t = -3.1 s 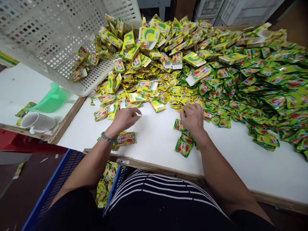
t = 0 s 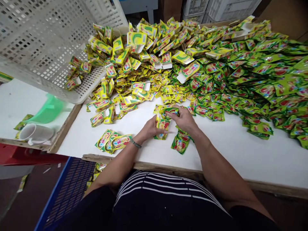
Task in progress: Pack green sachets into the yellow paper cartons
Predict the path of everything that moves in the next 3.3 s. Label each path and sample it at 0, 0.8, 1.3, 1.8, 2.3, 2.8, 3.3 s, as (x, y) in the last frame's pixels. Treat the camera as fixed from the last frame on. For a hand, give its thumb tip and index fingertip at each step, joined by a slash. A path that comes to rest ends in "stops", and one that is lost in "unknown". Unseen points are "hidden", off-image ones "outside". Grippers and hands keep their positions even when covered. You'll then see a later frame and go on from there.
yellow paper carton: (162, 127) (163, 128) (159, 126) (155, 124) (157, 128) (158, 129) (150, 129)
green sachet: (171, 112) (173, 117) (165, 118) hidden hidden hidden hidden
left hand: (168, 133)/(163, 121) (167, 122)/(165, 120) (165, 123)/(162, 117) (159, 116)/(156, 111) (162, 121)/(155, 114) (163, 121)/(157, 116) (155, 117)/(153, 114)
right hand: (168, 112)/(169, 108) (169, 120)/(169, 116) (167, 116)/(165, 115) (161, 117)/(160, 120) (162, 116)/(161, 119) (164, 119)/(163, 118) (155, 123)/(152, 121)

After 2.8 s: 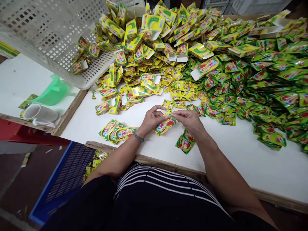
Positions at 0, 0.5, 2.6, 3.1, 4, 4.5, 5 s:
yellow paper carton: (165, 125) (156, 124) (130, 123) stops
yellow paper carton: (151, 87) (151, 87) (151, 87) (150, 87) (167, 111) (170, 121) (167, 119)
green sachet: hidden (191, 126) (171, 114) (178, 113) (190, 106) (183, 110) (178, 111)
left hand: (172, 117)/(165, 111) (164, 112)/(161, 109) (174, 115)/(167, 111) (147, 102)/(146, 88) (170, 111)/(166, 110) (176, 122)/(174, 115) (174, 120)/(172, 114)
right hand: (172, 115)/(170, 114) (163, 118)/(158, 116) (172, 114)/(174, 113) (176, 112)/(178, 110) (186, 103)/(187, 103) (180, 108)/(182, 111) (177, 111)/(179, 113)

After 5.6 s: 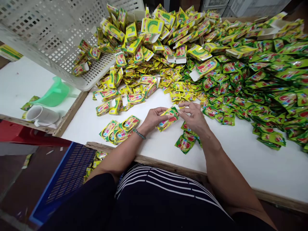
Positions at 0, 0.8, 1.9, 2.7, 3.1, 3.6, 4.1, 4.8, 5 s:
yellow paper carton: (130, 123) (130, 123) (130, 123) (124, 127) (87, 125) (78, 117) stops
yellow paper carton: (167, 119) (165, 117) (166, 119) (135, 131) (119, 136) stops
yellow paper carton: hidden hidden hidden hidden hidden (117, 98) (167, 90) (165, 111) (165, 111)
yellow paper carton: (116, 106) (116, 106) (116, 106) (116, 106) (116, 106) (120, 107) (166, 109) (174, 104) (174, 104)
left hand: (173, 118)/(171, 112) (171, 114)/(167, 106) (170, 112)/(165, 108) (151, 123)/(152, 114) (101, 130)/(108, 120) (125, 114)/(116, 96) (170, 103)/(163, 88) (168, 119)/(162, 106) (168, 119)/(162, 106)
right hand: (177, 111)/(175, 114) (171, 111)/(171, 108) (173, 113)/(169, 112) (168, 117)/(167, 111) (172, 115)/(170, 114) (176, 113)/(174, 112) (198, 104)/(196, 105) (184, 106)/(181, 107) (191, 101)/(193, 97)

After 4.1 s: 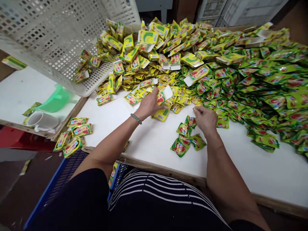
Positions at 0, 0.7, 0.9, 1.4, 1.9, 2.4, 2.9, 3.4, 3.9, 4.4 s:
yellow paper carton: (162, 96) (161, 116) (161, 115) (161, 116) (165, 120) (159, 115) (165, 120) (168, 121) (165, 128) (164, 128)
yellow paper carton: (161, 114) (169, 109) stops
small yellow sachet: hidden hidden hidden hidden hidden (173, 122) (176, 119) (177, 117) (174, 118) hidden
green sachet: hidden hidden hidden hidden hidden hidden hidden hidden (194, 118) (172, 114)
left hand: (166, 107)/(158, 93) (164, 123)/(158, 110) (164, 123)/(158, 111) (166, 122)/(158, 110) (170, 126)/(164, 113) (162, 121)/(156, 109) (167, 126)/(162, 113) (172, 129)/(166, 114) (171, 122)/(165, 118) (170, 123)/(166, 119)
right hand: (193, 108)/(192, 109) (180, 110)/(177, 111) (186, 106)/(187, 101) (172, 118)/(173, 118) (174, 115)/(177, 113) (172, 124)/(175, 123) (173, 116)/(176, 117) (175, 113)/(177, 115) (189, 118)/(196, 115) (175, 112)/(182, 114)

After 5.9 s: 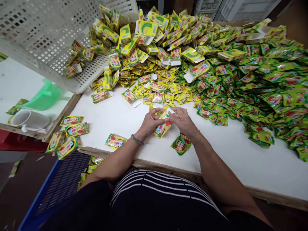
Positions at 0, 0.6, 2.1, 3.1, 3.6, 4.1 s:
yellow paper carton: (163, 126) (163, 125) (129, 127) stops
yellow paper carton: (171, 108) (171, 108) (171, 108) (164, 118) (141, 106) (144, 112)
green sachet: hidden hidden (183, 130) (178, 112) (153, 98) (158, 104)
left hand: (171, 120)/(165, 112) (170, 118)/(164, 111) (157, 111)/(150, 109) (169, 117)/(167, 117) (149, 102)/(148, 100) (155, 107)/(152, 103)
right hand: (168, 115)/(166, 122) (168, 114)/(168, 109) (182, 132)/(185, 126) (175, 110)/(177, 111) (165, 101)/(162, 101) (171, 114)/(167, 110)

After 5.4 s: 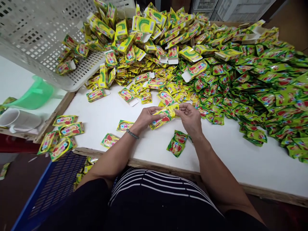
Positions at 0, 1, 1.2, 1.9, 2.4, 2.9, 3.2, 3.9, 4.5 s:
left hand: (167, 117)/(164, 111) (168, 118)/(165, 111) (168, 117)/(165, 111) (163, 108)/(161, 101) (169, 114)/(167, 106) (172, 120)/(168, 104) (167, 115)/(163, 106) (168, 115)/(163, 109) unknown
right hand: (172, 110)/(174, 109) (171, 114)/(175, 107) (173, 114)/(178, 106) (175, 109)/(175, 103) (173, 112)/(170, 114) (172, 110)/(176, 108) (170, 112)/(170, 111) (168, 114)/(168, 114) (167, 117)/(164, 112)

